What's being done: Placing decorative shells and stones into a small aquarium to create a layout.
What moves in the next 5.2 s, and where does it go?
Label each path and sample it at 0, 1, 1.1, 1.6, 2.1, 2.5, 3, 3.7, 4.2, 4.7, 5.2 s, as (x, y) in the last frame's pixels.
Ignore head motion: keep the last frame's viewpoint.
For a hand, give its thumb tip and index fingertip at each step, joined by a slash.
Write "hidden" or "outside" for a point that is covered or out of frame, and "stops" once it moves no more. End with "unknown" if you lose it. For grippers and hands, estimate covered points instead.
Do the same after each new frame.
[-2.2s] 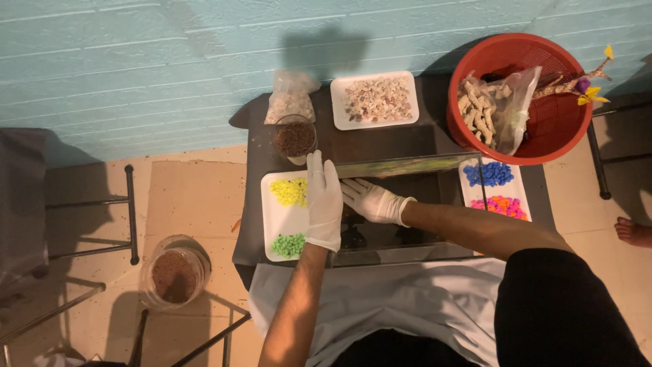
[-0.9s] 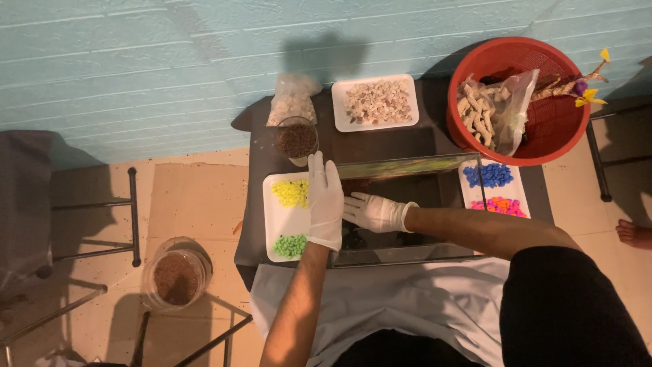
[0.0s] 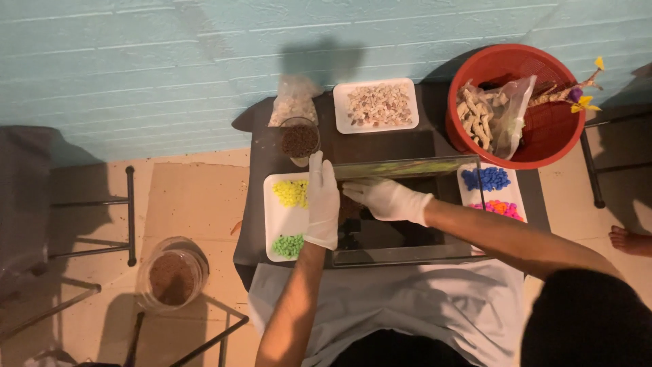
left hand: (325, 159)/(319, 148) (295, 158)/(279, 144) (297, 159)/(278, 144) (297, 160)/(277, 148) (298, 160)/(278, 150) (299, 161)/(278, 151) (300, 160)/(281, 151) (295, 162)/(279, 155) (324, 183)/(318, 170) (334, 177)/(322, 164) (334, 181)/(323, 166)
right hand: (371, 196)/(342, 189) (296, 141)/(297, 141) (294, 141)/(295, 142) (290, 139)/(287, 144) (286, 147)/(287, 151) (289, 152)/(293, 156) (285, 147)/(296, 150) (272, 123)/(294, 133) (355, 180)/(373, 188) (351, 205)/(359, 211) (341, 211)/(347, 207)

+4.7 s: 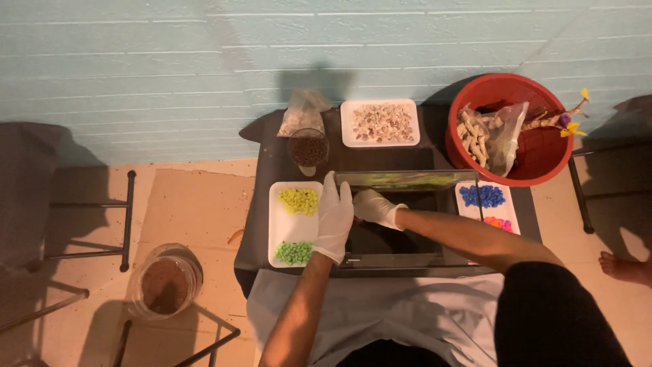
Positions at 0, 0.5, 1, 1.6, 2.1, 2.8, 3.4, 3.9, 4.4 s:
right hand: (355, 211)/(362, 217) (345, 216)/(351, 212) (365, 226)/(350, 200) (363, 238)/(349, 218) (357, 231)/(344, 203) (359, 232)/(344, 199) (369, 239)/(354, 206) (362, 246)/(347, 214) (354, 237)/(345, 205)

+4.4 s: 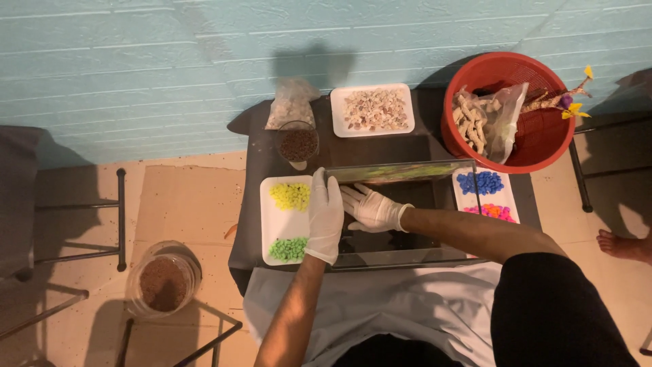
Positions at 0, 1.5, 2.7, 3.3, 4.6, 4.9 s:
right hand: (348, 233)/(338, 201) (378, 217)/(365, 214) (372, 216)/(364, 212) (371, 231)/(365, 232) (350, 238)/(348, 237) (383, 210)/(379, 208)

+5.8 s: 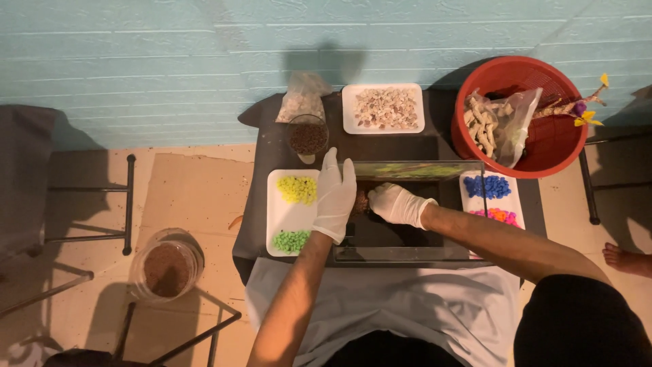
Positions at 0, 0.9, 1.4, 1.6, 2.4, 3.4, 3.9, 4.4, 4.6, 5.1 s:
handful of small white shells: hidden hidden hidden hidden hidden (381, 101) (391, 104) (400, 87) (408, 90) (395, 171)
left hand: (345, 161)/(333, 148) (346, 160)/(335, 145) (346, 160)/(333, 145) (348, 163)/(334, 147) (343, 160)/(332, 147) (345, 165)/(330, 146) (343, 164)/(330, 148) (343, 164)/(329, 149) (345, 163)/(330, 149) (351, 171)/(361, 156)
right hand: (379, 206)/(376, 201) (376, 204)/(358, 189) (370, 213)/(358, 201) (366, 213)/(355, 203) (370, 206)/(363, 199) (388, 109)/(378, 101) (387, 104)/(394, 101) (388, 93)/(385, 89) (399, 84)/(397, 81) (390, 169)/(381, 158)

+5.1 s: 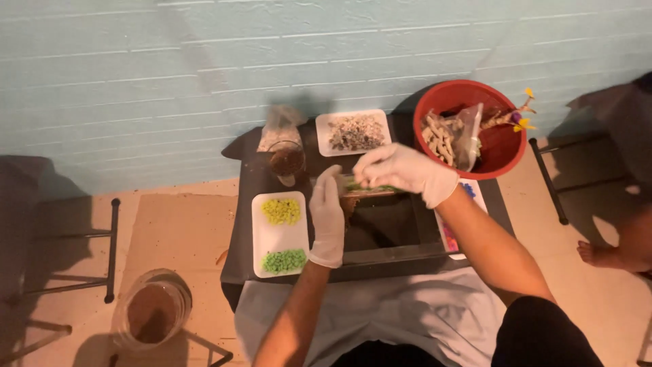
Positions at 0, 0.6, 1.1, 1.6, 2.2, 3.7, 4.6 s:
handful of small white shells: (367, 177) (352, 215) (372, 209) (372, 205) (383, 208) (364, 206) (358, 206)
left hand: (327, 178)/(336, 166) (343, 203)/(352, 197) (366, 196)/(376, 198) (362, 185)/(377, 184) (322, 188)/(311, 173) stops
right hand: (362, 176)/(354, 167) (352, 212)/(340, 209) (368, 193)/(358, 194) (365, 188)/(360, 194) (378, 199)/(378, 200) (361, 209)/(366, 205) (360, 207)/(362, 202)

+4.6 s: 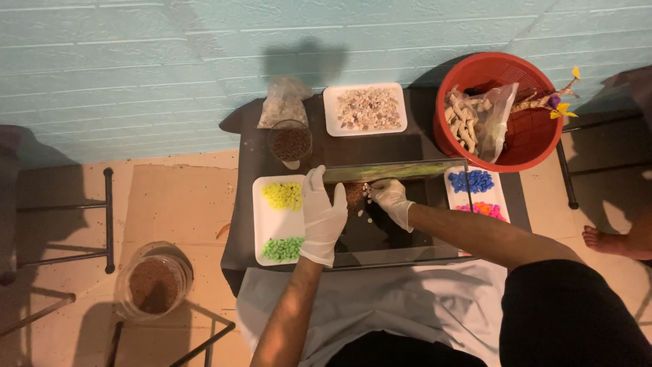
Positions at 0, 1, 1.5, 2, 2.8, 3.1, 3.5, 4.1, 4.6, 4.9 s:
right hand: (368, 193)/(371, 187) (362, 202)/(365, 193) (366, 203)/(365, 195) (374, 217)/(372, 205) (367, 222)/(366, 215) (371, 221)/(365, 216) (369, 225)/(359, 220) (375, 222)/(358, 214) (375, 211)/(365, 206) (370, 214)/(364, 205)

